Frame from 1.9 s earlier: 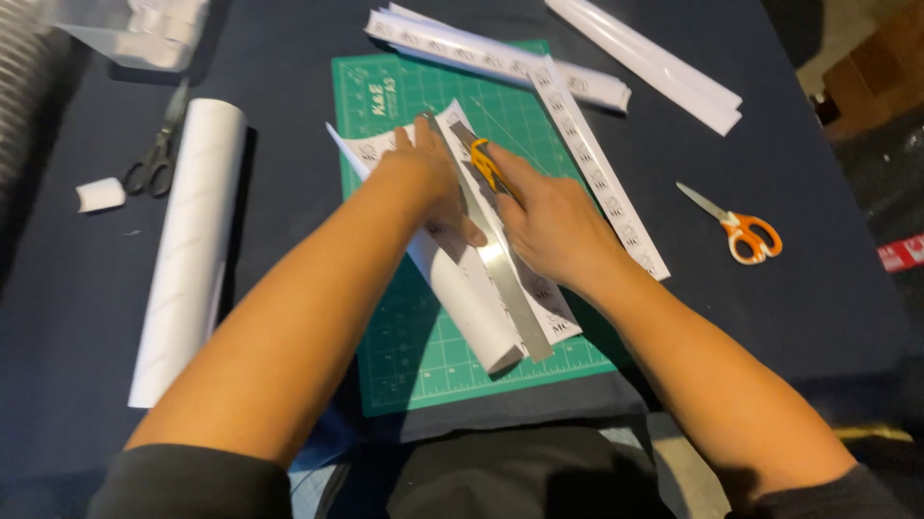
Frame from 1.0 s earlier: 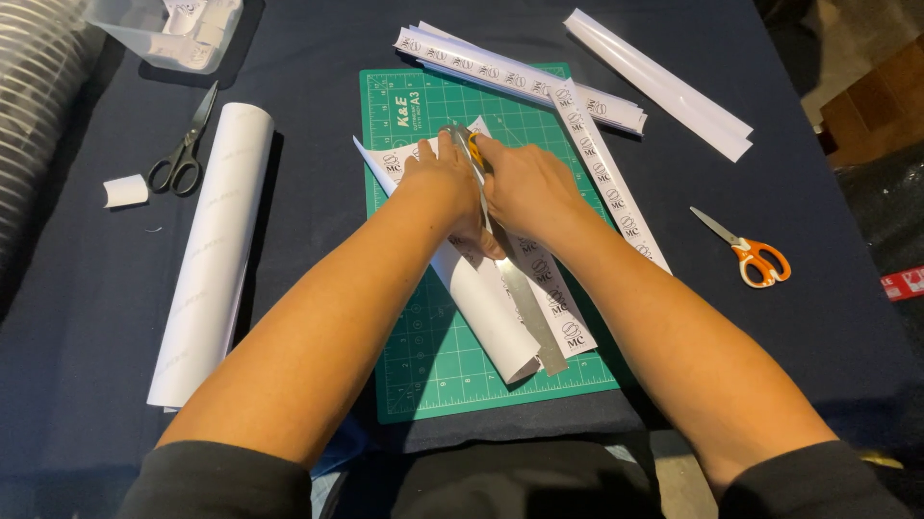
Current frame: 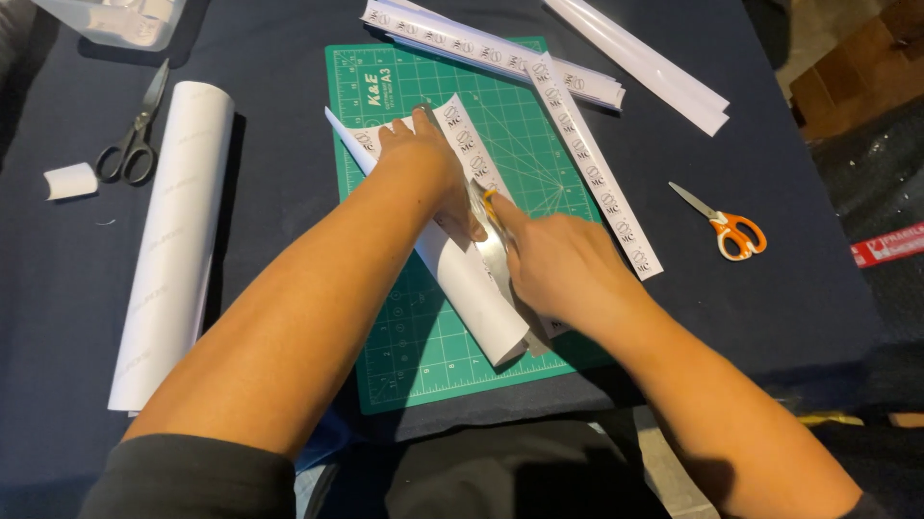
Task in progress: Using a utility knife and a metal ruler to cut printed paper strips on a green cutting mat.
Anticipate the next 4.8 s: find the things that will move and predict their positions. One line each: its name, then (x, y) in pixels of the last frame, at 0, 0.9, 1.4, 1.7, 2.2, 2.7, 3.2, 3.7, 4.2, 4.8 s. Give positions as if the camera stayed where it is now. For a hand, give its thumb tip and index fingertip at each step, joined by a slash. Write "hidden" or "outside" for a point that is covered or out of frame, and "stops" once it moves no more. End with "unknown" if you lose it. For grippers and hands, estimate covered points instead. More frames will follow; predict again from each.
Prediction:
yellow utility knife: (492, 206) (575, 368) (648, 394) (577, 303) (667, 233) (633, 250) (547, 273) (526, 294) (530, 306) (546, 328)
metal ruler: (485, 238) (489, 238) (487, 237) (489, 236) (490, 229) (490, 229) (507, 196) (494, 200) (476, 206) (479, 208)
printed paper sheet: (459, 267) (461, 266) (460, 266) (456, 265) (439, 265) (445, 249) (459, 230) (458, 224) (450, 233) (453, 237)
printed paper strip: hidden (503, 218) (503, 218) (500, 215) (579, 163) (594, 160) stops
left hand: (482, 247)/(431, 132) (493, 247)/(445, 137) (493, 244)/(443, 131) (496, 243)/(432, 135) (477, 224)/(431, 162) (438, 256)/(406, 210) (459, 225)/(428, 204) (451, 174)/(419, 128) (459, 182)/(422, 112) (460, 178)/(425, 111)
right hand: (515, 244)/(495, 202) (608, 436)/(586, 365) (660, 440)/(652, 384) (557, 329)/(575, 297) (646, 266)/(660, 288) (610, 270)/(633, 257) (549, 298)/(552, 268) (534, 312)/(526, 282) (533, 326)/(537, 288) (547, 347)/(545, 314)

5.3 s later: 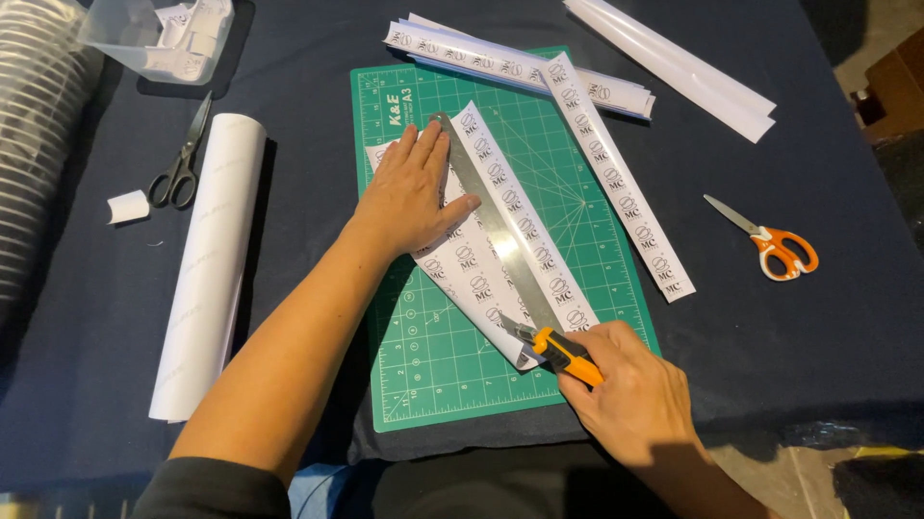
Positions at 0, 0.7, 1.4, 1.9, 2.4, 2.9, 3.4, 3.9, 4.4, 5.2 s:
yellow utility knife: (563, 356) (554, 369) (550, 372) (550, 371) (550, 369) (551, 368) (551, 368) (560, 366) (545, 188) (463, 144)
left hand: (478, 198)/(444, 133) (477, 199)/(445, 133) (477, 199)/(445, 133) (478, 199)/(445, 131) (478, 197)/(444, 130) (478, 198)/(444, 133) (479, 202)/(444, 132) (500, 249)/(446, 131) (506, 254)/(448, 142) (463, 201)/(446, 136)
right hand: (568, 374)/(568, 339) (569, 379)/(576, 355) (567, 379)/(575, 361) (572, 389)/(573, 360) (572, 385)/(583, 373) (565, 386)/(581, 369) (567, 380)/(581, 372) (571, 379)/(571, 358) (537, 221)/(539, 186) (479, 167)/(469, 135)

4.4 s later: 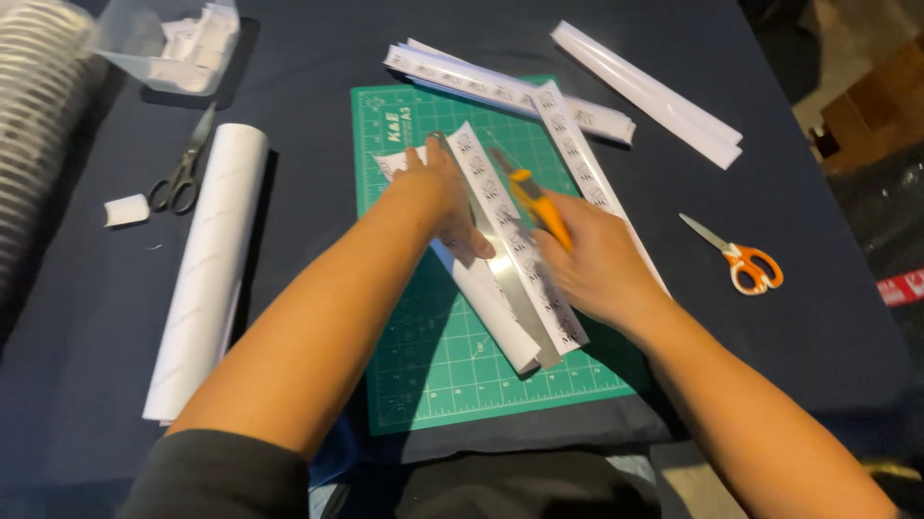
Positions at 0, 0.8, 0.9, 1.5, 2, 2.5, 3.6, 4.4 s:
yellow utility knife: (537, 203) (460, 161) (459, 161) (458, 161) (489, 214) (537, 307) (654, 363) (697, 262)
printed paper sheet: (475, 280) (474, 280) (474, 280) (474, 283) (476, 281) (479, 280) (474, 278) (457, 272)
printed paper strip: hidden hidden hidden hidden hidden hidden (517, 240) (605, 193)
left hand: (499, 265)/(444, 159) (460, 214)/(444, 153) (458, 213)/(443, 154) (456, 220)/(444, 154) (488, 262)/(442, 157) (470, 246)/(446, 161) (495, 264)/(446, 152) (499, 246)/(445, 163)
right hand: (530, 234)/(531, 202) (475, 183)/(465, 153) (472, 183)/(464, 157) (478, 180)/(463, 170) (509, 241)/(493, 219) (562, 343)/(540, 299) (647, 396)/(660, 382) (671, 291)/(684, 312)

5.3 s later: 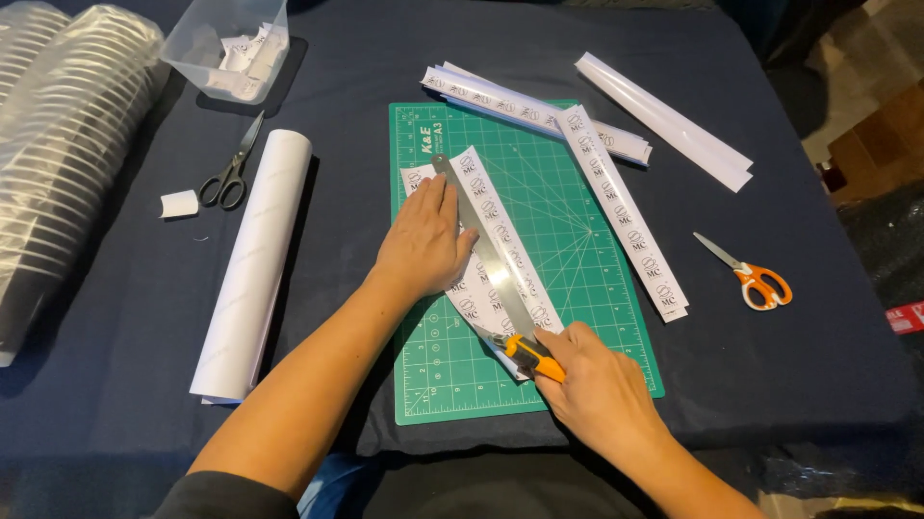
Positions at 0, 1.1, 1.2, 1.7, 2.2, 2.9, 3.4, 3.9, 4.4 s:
yellow utility knife: (530, 356) (537, 390) stops
right hand: (542, 373)/(533, 331) (552, 402)/(553, 367) (541, 402)/(554, 372) (543, 393)/(553, 371) (540, 393)/(553, 375) (537, 394)/(551, 376) (540, 396)/(551, 376) (545, 402)/(550, 374) (539, 397)/(548, 374)

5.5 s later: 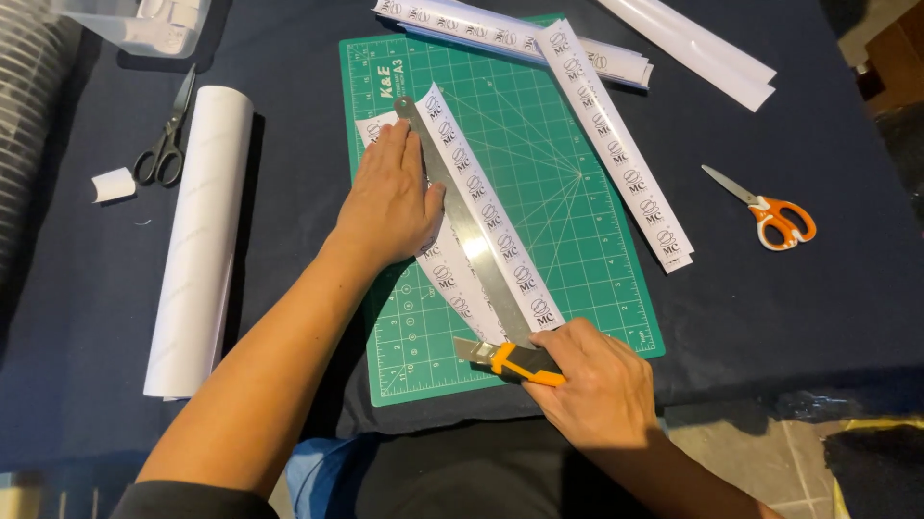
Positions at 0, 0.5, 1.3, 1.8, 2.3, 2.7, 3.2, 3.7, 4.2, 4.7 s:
yellow utility knife: (520, 363) (520, 362) (590, 324) (445, 126) (422, 132) (421, 127) (419, 128) (421, 138) (454, 200) (506, 291)
left hand: (440, 185)/(416, 136) (442, 185)/(415, 134) (476, 253)/(417, 126) (477, 253)/(411, 141) (460, 225)/(412, 138) (448, 235)/(416, 137) (467, 253)/(413, 139) (465, 196)/(414, 134) (471, 251)/(412, 140) (474, 260)/(424, 145)
right hand: (520, 361)/(535, 340) (524, 362)/(533, 339) (564, 351)/(575, 313) (464, 166)/(454, 109) (438, 149)/(422, 124) (438, 150)/(423, 122) (436, 148)/(422, 125) (443, 160)/(434, 155) (479, 231)/(459, 199) (531, 332)/(506, 277)

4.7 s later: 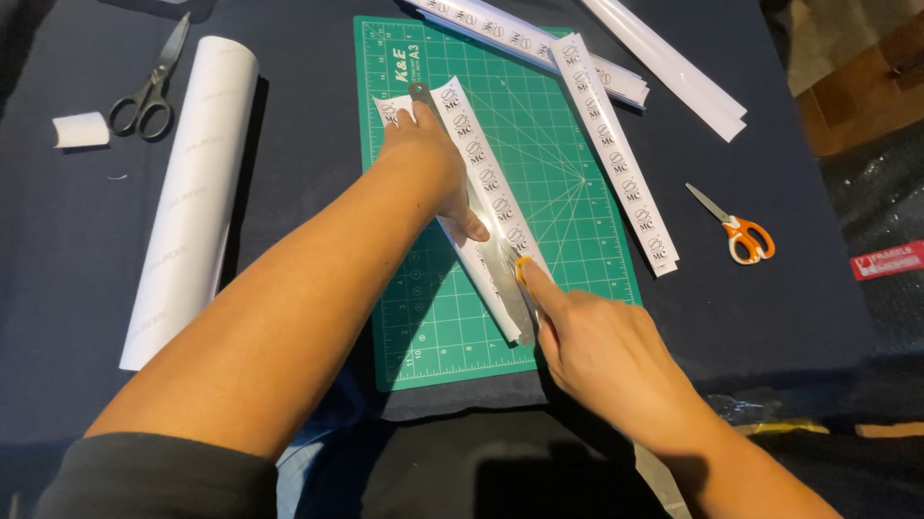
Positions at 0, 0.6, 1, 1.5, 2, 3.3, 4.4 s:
yellow utility knife: (525, 280) (566, 364) (628, 407) (566, 281) (718, 217) (515, 299) (513, 319)
metal ruler: (479, 222) (479, 224) (479, 224) (476, 223) (482, 213) (492, 193) (467, 204)
printed paper sheet: (463, 248) (460, 250) (460, 249) (454, 248) (455, 244) (464, 212) (453, 213)
printed paper strip: hidden (500, 205) (500, 205) (490, 202) (618, 155) stops
left hand: (486, 250)/(440, 133) (484, 251)/(439, 131) (489, 249)/(440, 120) (492, 243)/(433, 123) (497, 235)/(440, 127) (484, 171)/(448, 121) (449, 165)/(423, 106)
right hand: (548, 320)/(525, 266) (597, 430)/(574, 357) (642, 449)/(643, 436) (554, 301)/(573, 314) (691, 236)/(699, 235) (539, 318)/(535, 278) (529, 335)/(520, 282)

